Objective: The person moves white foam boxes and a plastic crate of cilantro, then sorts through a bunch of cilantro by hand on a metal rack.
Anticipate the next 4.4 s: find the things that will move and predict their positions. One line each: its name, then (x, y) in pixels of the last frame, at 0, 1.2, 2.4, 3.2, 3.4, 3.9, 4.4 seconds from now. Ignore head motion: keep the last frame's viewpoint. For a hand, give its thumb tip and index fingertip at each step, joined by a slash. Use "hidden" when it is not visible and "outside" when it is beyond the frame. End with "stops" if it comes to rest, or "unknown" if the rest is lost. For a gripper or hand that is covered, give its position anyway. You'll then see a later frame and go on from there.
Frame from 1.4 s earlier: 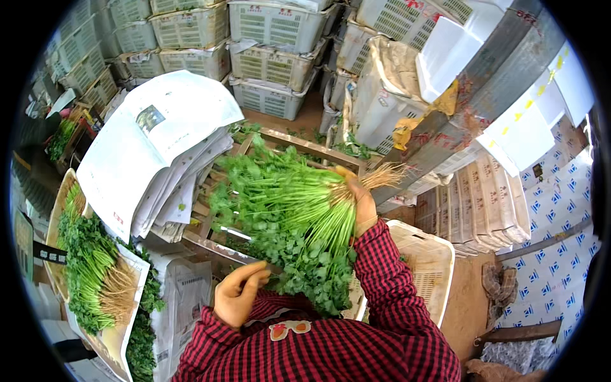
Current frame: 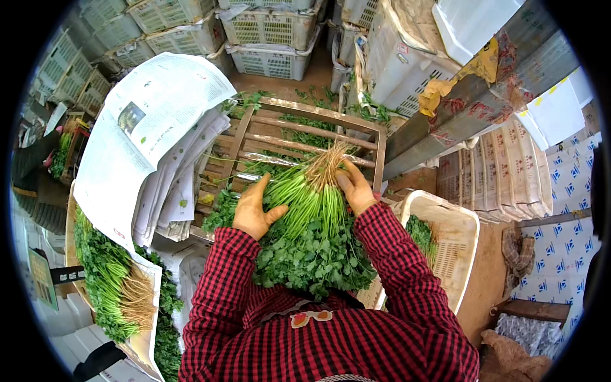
bunch of cilantro with roots: (310, 215) (296, 218) stops
left hand: (287, 210)/(263, 174) (311, 236)/(274, 186) (307, 238)/(279, 191) unknown
right hand: (336, 175)/(343, 162) (296, 204)/(306, 157) (336, 180)/(339, 172) (346, 160)/(346, 165) (319, 181)/(322, 177) (377, 133)/(369, 136) (325, 151)/(328, 154)

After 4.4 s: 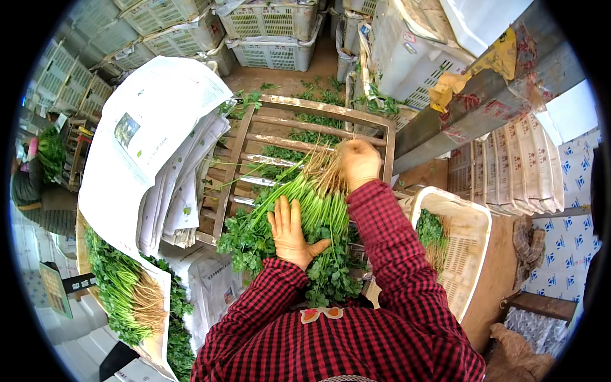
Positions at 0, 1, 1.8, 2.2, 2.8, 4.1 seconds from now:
left hand: (326, 241)/(291, 199) (325, 242)/(302, 201) (294, 202)/(267, 171) (314, 221)/(279, 182) (314, 223)/(278, 184) (298, 200)/(271, 189)
right hand: (331, 151)/(334, 153) (308, 171)/(319, 170) (344, 211)/(353, 199) (328, 224)/(336, 209) (314, 196)/(322, 191) (337, 201)/(345, 187)

